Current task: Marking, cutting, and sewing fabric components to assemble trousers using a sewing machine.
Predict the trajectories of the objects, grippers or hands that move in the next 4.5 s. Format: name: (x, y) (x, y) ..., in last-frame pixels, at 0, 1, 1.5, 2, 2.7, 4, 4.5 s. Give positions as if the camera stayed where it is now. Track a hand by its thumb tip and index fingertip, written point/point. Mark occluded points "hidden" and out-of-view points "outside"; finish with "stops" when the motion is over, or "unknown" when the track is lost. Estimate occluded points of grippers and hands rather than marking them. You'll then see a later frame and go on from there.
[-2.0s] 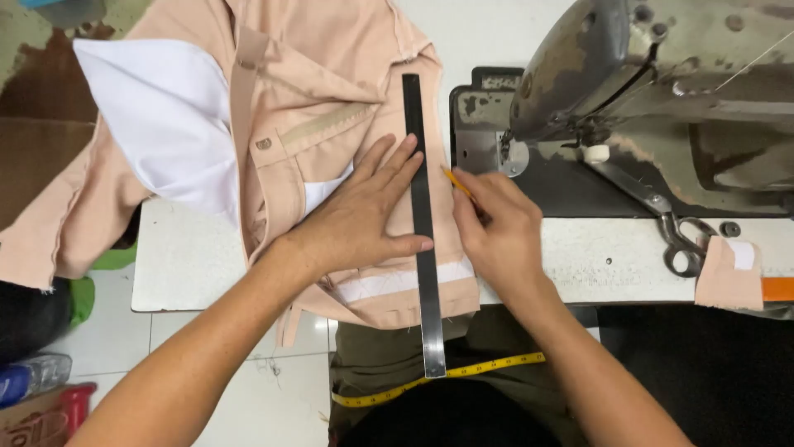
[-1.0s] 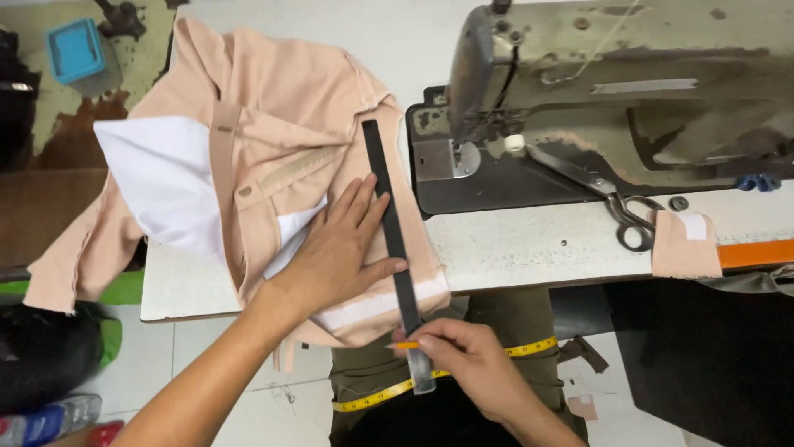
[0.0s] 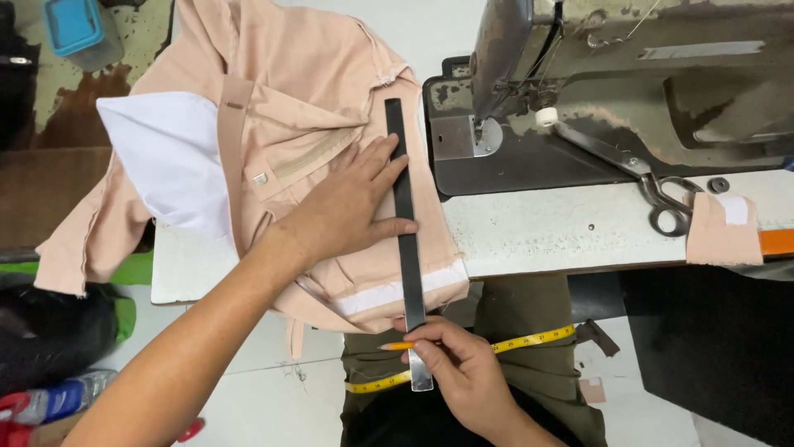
peach trousers with white pockets: (279, 168) (270, 151) (272, 152) (273, 153) (265, 151) hidden (278, 182)
dark metal ruler: (407, 242) (396, 207) (397, 205) (399, 206) (394, 206) outside hidden
orange pencil: (403, 346) (439, 199) (403, 112) (425, 224) (400, 119) outside hidden
left hand: (419, 228)/(408, 154) (403, 216)/(390, 125) stops
right hand: (418, 343)/(405, 345) (436, 204)/(431, 191) (400, 112)/(393, 99) (418, 226)/(413, 221) (397, 102)/(422, 131) outside outside

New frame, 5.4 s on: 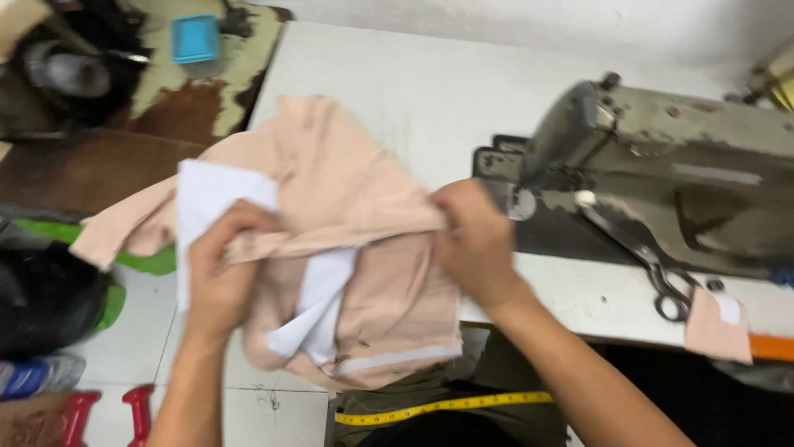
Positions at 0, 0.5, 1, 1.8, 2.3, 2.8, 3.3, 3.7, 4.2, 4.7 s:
peach trousers with white pockets: (310, 242) (320, 259) (380, 237) (368, 226) (385, 228) (385, 231) (383, 231) (375, 235) (393, 221) (390, 220)
left hand: (270, 244)/(269, 228) (364, 68)/(377, 80) (490, 177)/(513, 153) (475, 221)/(482, 200) (497, 236)/(502, 209) (495, 234)/(505, 205) (490, 231)/(517, 206) (490, 231)/(499, 204) (505, 216)/(512, 188) (507, 211)/(511, 192)
right hand: (439, 220)/(426, 200) (400, 314)/(389, 326) (535, 222)/(552, 241) (479, 268)/(483, 230) (488, 284)/(499, 231) (524, 244)/(530, 214) (520, 222)/(520, 224) (540, 219)/(545, 210) (501, 257)/(515, 217) (521, 231)/(530, 208)

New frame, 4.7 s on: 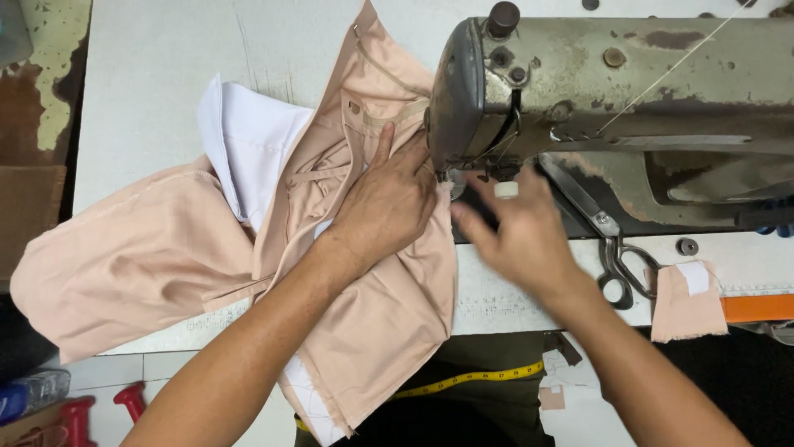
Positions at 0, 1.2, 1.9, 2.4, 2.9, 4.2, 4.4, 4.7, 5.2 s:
peach trousers with white pockets: (285, 230) (290, 232) (289, 230) (290, 227) (286, 245) (291, 300) (288, 305) (284, 301) (285, 294)
left hand: (434, 191)/(439, 162) (427, 187)/(437, 162) (431, 182)/(437, 148) (433, 180)/(442, 140) (431, 209)/(438, 164) (397, 402)/(407, 399) (397, 402)/(409, 402) (398, 398)/(408, 401) (410, 394)/(417, 400)
right hand: (452, 217)/(463, 181) (736, 215)/(732, 197) (467, 171)/(468, 188) (474, 154)/(457, 164) (581, 371)/(558, 358) (457, 237)/(434, 228) (442, 226)/(434, 232) (495, 217)/(479, 222) (454, 231)/(436, 215)

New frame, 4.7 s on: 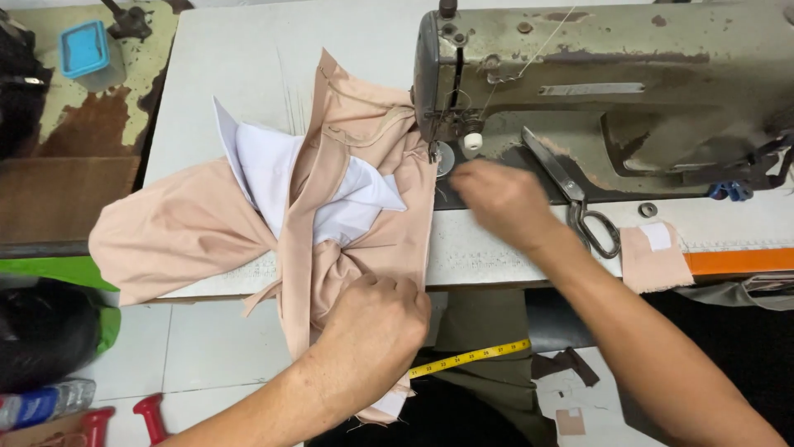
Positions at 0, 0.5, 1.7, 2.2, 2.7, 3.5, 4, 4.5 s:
peach trousers with white pockets: (304, 230) (305, 229) (317, 221) (317, 211) (311, 192) (325, 209) (334, 201) (326, 199)
left hand: (394, 318)/(402, 321) (404, 318)/(411, 324) (422, 227)/(426, 208) (419, 213)/(424, 198) (415, 190)/(420, 176) (431, 144)/(412, 135) (416, 73)/(418, 90) (206, 258)/(142, 195)
right hand: (474, 173)/(461, 179) (441, 188)/(426, 171) (465, 240)/(453, 235) (457, 229)/(450, 225) (451, 213)/(442, 208) (447, 203)/(439, 196) (450, 204)/(439, 188) (397, 331)/(372, 302)

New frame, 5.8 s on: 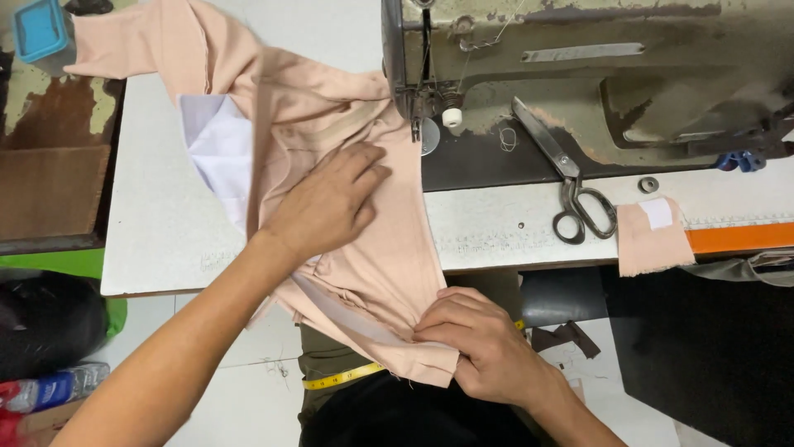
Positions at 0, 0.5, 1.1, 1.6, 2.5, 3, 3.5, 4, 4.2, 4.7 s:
peach trousers with white pockets: (310, 174) (318, 186) (313, 171) (313, 146) (320, 161) (321, 155) (321, 142) (319, 133) (313, 108) (309, 144)
left hand: (375, 202)/(390, 170) (417, 221)/(393, 178) (409, 205)/(387, 158) (406, 183)/(385, 138) (408, 352)/(357, 325) (428, 261)/(418, 202) (429, 244)/(418, 181) (356, 252)/(359, 238) (353, 153)/(346, 164) (402, 284)/(392, 264)
right hand: (450, 342)/(416, 341) (462, 324)/(446, 331) (438, 299)/(423, 308) (429, 280)/(418, 278) (460, 294)/(426, 293) (462, 295)/(429, 284) (449, 274)/(429, 262) (464, 236)/(448, 232) (471, 190)/(455, 181) (435, 293)/(428, 266)

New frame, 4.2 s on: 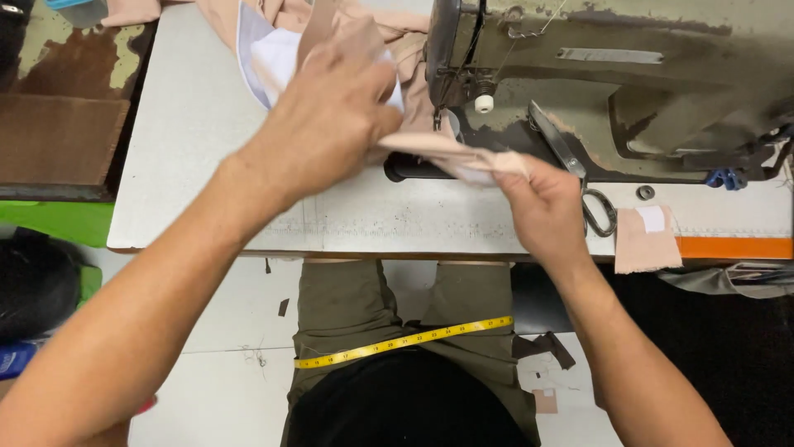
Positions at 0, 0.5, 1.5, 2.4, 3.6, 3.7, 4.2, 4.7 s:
peach trousers with white pockets: (360, 75) (347, 112) (352, 96) (345, 89) (356, 65) (356, 63) (362, 55) (365, 49)
left hand: (392, 121)/(383, 131) (423, 250)/(412, 234) (362, 114)/(340, 82) (423, 194)/(425, 182) (424, 161)/(426, 140) (424, 160)/(427, 139) (427, 154)/(428, 127) (425, 144)/(429, 118)
right hand: (494, 171)/(479, 163) (447, 269)/(443, 242) (443, 255)/(443, 221) (430, 253)/(440, 193) (423, 213)/(440, 155) (424, 212)/(441, 153) (595, 163)/(623, 134) (632, 171)/(659, 142)

